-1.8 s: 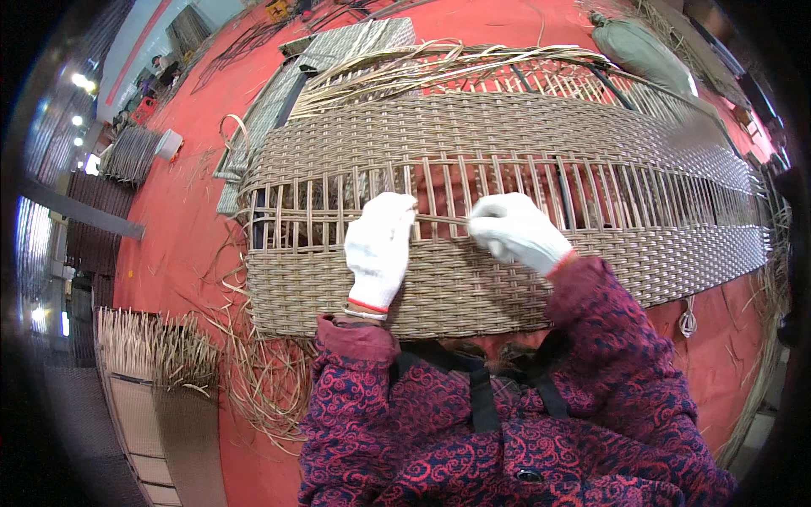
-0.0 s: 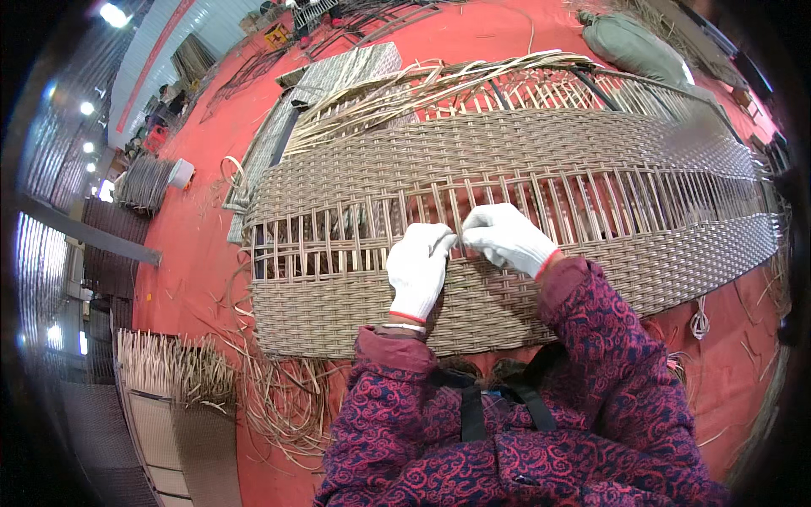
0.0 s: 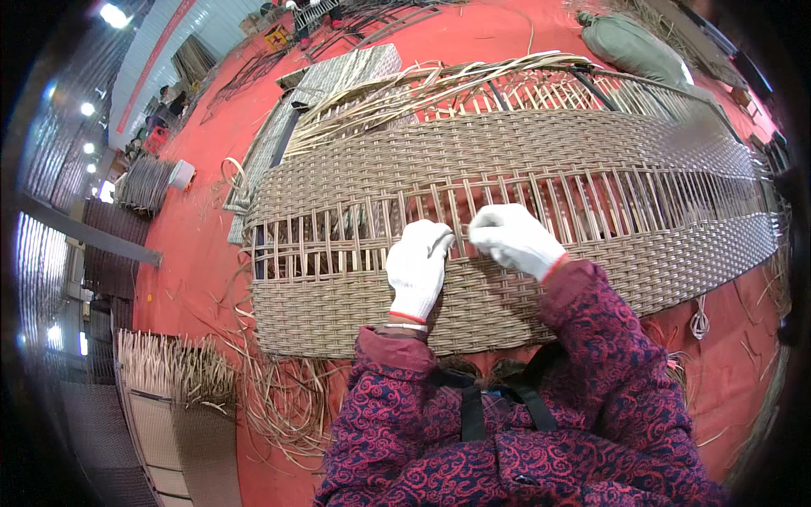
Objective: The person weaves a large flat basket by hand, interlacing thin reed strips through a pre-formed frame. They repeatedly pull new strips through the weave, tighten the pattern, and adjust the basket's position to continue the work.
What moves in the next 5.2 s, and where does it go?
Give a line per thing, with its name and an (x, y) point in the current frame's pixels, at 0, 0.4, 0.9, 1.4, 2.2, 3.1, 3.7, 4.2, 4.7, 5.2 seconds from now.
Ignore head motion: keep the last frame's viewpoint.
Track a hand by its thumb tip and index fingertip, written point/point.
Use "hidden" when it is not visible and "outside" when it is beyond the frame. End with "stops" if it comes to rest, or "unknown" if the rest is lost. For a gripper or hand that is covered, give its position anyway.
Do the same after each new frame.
long brown wicker strip: (459, 237) (498, 239) (492, 230) (541, 236) (568, 234) (592, 229) (561, 226) (630, 231) (594, 227) (630, 222)
left hand: (446, 240)/(443, 233) (497, 247)/(493, 238) (490, 234)/(487, 231) (540, 245)/(540, 238) (541, 232)/(544, 221) (559, 231)/(562, 217) (561, 234)/(552, 232) (623, 237)/(618, 226) (593, 224)/(583, 223) (627, 225)/(617, 224)
right hand: (475, 238)/(476, 242) (521, 241)/(511, 230) (504, 236)/(499, 232) (555, 247)/(543, 236) (595, 240)/(593, 241) (629, 234)/(624, 232) (564, 233)/(560, 221) (639, 239)/(633, 232) (605, 237)/(601, 233) (643, 226)/(635, 213)

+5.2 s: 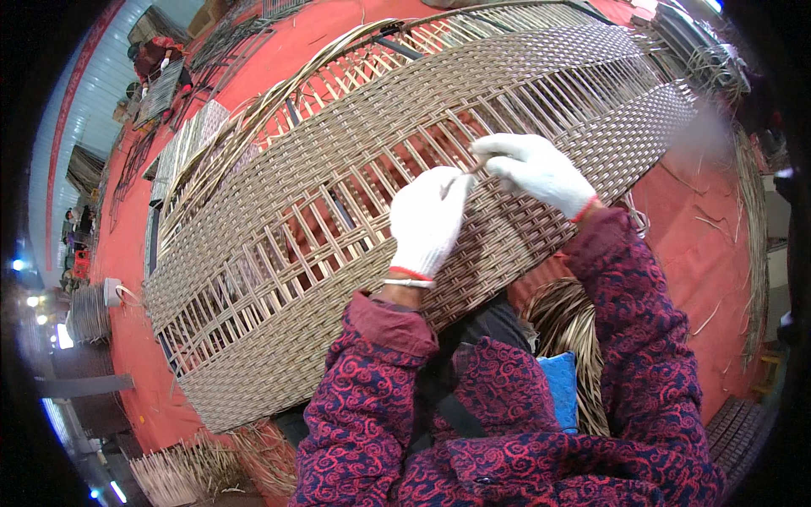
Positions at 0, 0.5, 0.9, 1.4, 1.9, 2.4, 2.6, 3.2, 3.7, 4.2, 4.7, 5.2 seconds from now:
long brown wicker strip: (473, 170) (473, 165) (511, 158) (492, 156) (560, 140) (507, 141) (517, 144) (516, 132) (498, 151) (566, 128) (506, 139) (506, 144)
left hand: (466, 176)/(459, 178) (460, 168)/(452, 171) (504, 161)/(497, 161) (485, 154)/(474, 161) (541, 151)/(538, 133) (505, 147)/(489, 157) (515, 146)/(503, 152) (512, 136)/(502, 139) (497, 152)/(487, 147) (539, 129)/(548, 112) (508, 149)/(503, 156) (510, 146)/(502, 159)
right hand: (490, 167)/(478, 155) (483, 164)/(484, 161) (525, 152)/(511, 142) (495, 161)/(497, 161) (589, 141)/(590, 146) (519, 147)/(511, 133) (516, 153)/(508, 148) (518, 143)/(521, 142) (509, 155)/(509, 157) (599, 127)/(594, 127) (527, 141)/(510, 132) (529, 148)/(511, 137)

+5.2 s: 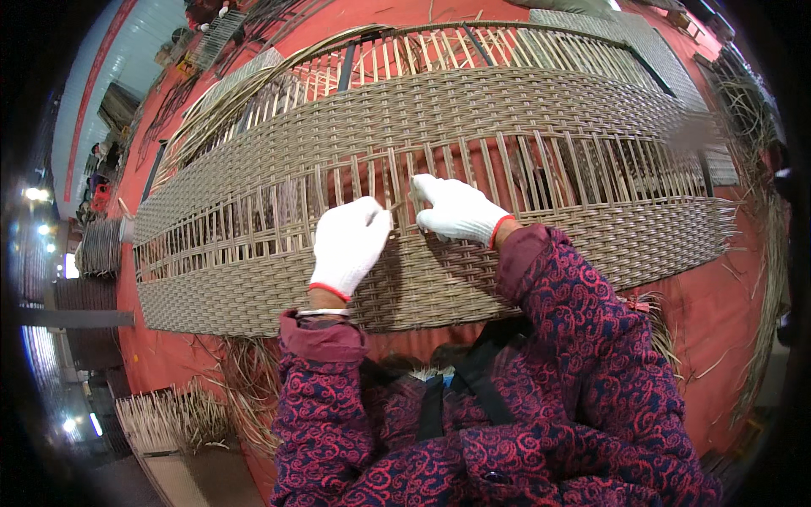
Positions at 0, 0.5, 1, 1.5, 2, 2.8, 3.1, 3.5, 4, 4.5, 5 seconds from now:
long brown wicker strip: (395, 205) (406, 205) (411, 219) (415, 202) (501, 195) (468, 198) (511, 201) (453, 206) (519, 199) (482, 198) (489, 196)
left hand: (386, 212)/(378, 221) (401, 214)/(389, 218) (408, 224)/(402, 226) (409, 209)/(403, 200) (487, 204)/(488, 189) (450, 200)/(443, 193) (489, 202)/(490, 185) (440, 214)/(432, 210) (473, 200)/(476, 184) (473, 203)/(467, 204) (476, 194)/(470, 196)
right hand: (425, 215)/(423, 194) (427, 218)/(424, 198) (423, 211)/(418, 192) (425, 211)/(421, 210) (514, 202)/(503, 199) (479, 201)/(479, 202) (541, 212)/(538, 213) (461, 200)/(467, 179) (568, 201)/(566, 206) (504, 193)/(505, 157) (493, 200)/(496, 178)

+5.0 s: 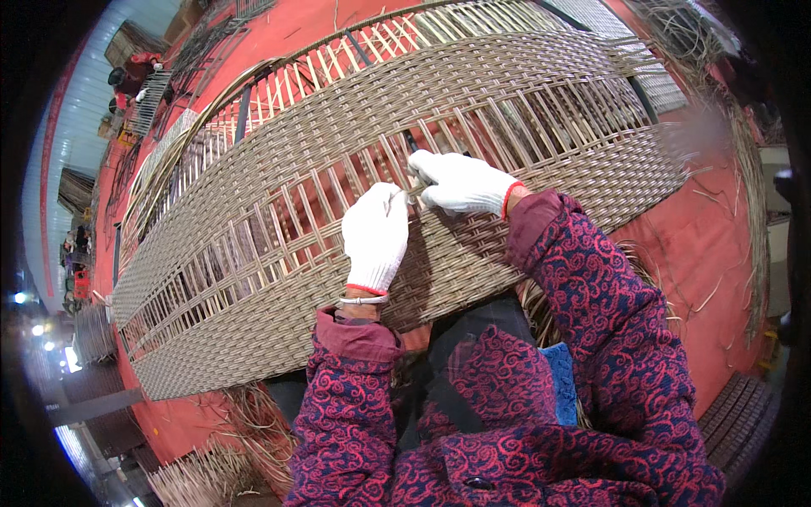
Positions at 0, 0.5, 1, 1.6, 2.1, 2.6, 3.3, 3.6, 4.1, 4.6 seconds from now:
long brown wicker strip: (414, 191) (402, 197) (448, 178) (433, 173) (422, 185) (515, 153) (502, 152) (557, 141) (497, 161) (582, 140)
left hand: (399, 194)/(396, 196) (391, 208)/(391, 197) (418, 205)/(419, 182) (417, 184)/(415, 181) (408, 185)/(408, 185) (497, 162)/(500, 144) (470, 169)/(471, 158) (539, 153)/(541, 137) (500, 164)/(483, 172) (566, 149)/(570, 133)
right hand: (419, 194)/(419, 171) (409, 198)/(414, 187) (487, 170)/(478, 164) (455, 188)/(450, 158) (445, 191)/(439, 190) (534, 160)/(523, 155) (541, 144)/(539, 143) (579, 146)/(573, 140) (502, 168)/(495, 150) (602, 146)/(597, 143)

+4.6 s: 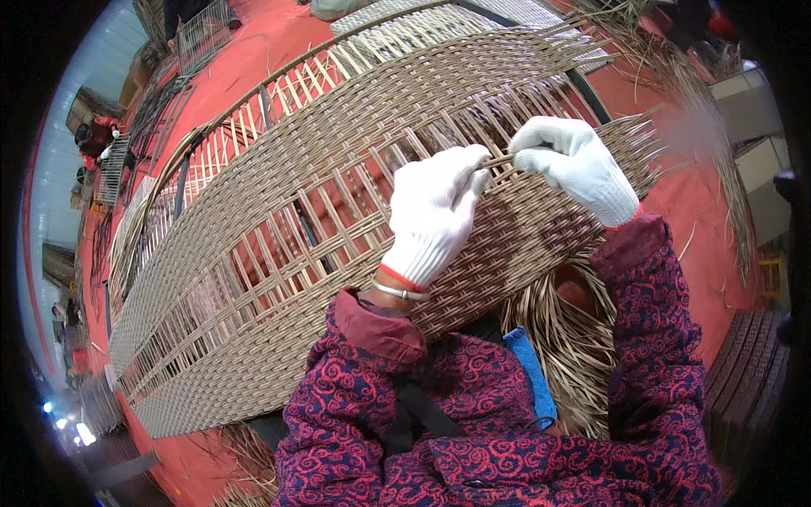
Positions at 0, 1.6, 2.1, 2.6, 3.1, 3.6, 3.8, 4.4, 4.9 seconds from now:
long brown wicker strip: (497, 161) (482, 156) (551, 132) (502, 145) (546, 142) (528, 114) (524, 137) (570, 128) (553, 114)
left hand: (478, 177)/(480, 157) (474, 159)/(461, 168) (529, 144)/(534, 130) (494, 148)/(482, 157) (506, 151)/(510, 138) (517, 122)/(512, 136) (521, 138)/(505, 147) (538, 132)/(542, 114) (550, 117)/(540, 127)
right hand: (523, 161)/(518, 159) (484, 169)/(477, 154) (579, 131)/(576, 134) (506, 143)/(497, 127) (596, 129)/(601, 136) (539, 130)/(534, 111) (536, 137)/(522, 116) (615, 115)/(620, 124) (563, 129)/(562, 116)

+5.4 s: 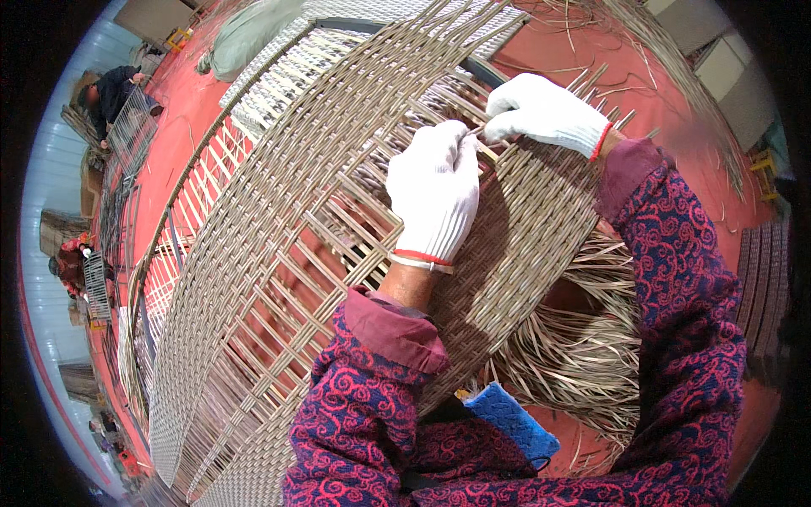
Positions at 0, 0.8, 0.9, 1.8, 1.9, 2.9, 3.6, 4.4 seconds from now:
long brown wicker strip: (478, 131) (505, 92) (500, 98) (514, 99) (523, 105) (386, 238) (391, 261) (391, 282)
left hand: (467, 140)/(461, 134) (491, 117)/(495, 125) (489, 119)/(489, 126) (509, 112)/(504, 117) (522, 120)/(514, 114) (433, 342)/(441, 302) (416, 376)/(420, 346) (398, 366)/(405, 358)
right hand: (494, 135)/(499, 126) (518, 91)/(512, 74) (515, 104)/(513, 86) (524, 90)/(515, 81) (526, 90)/(518, 81) (548, 64)/(537, 64) (545, 68)/(543, 78) (572, 58)/(562, 65)

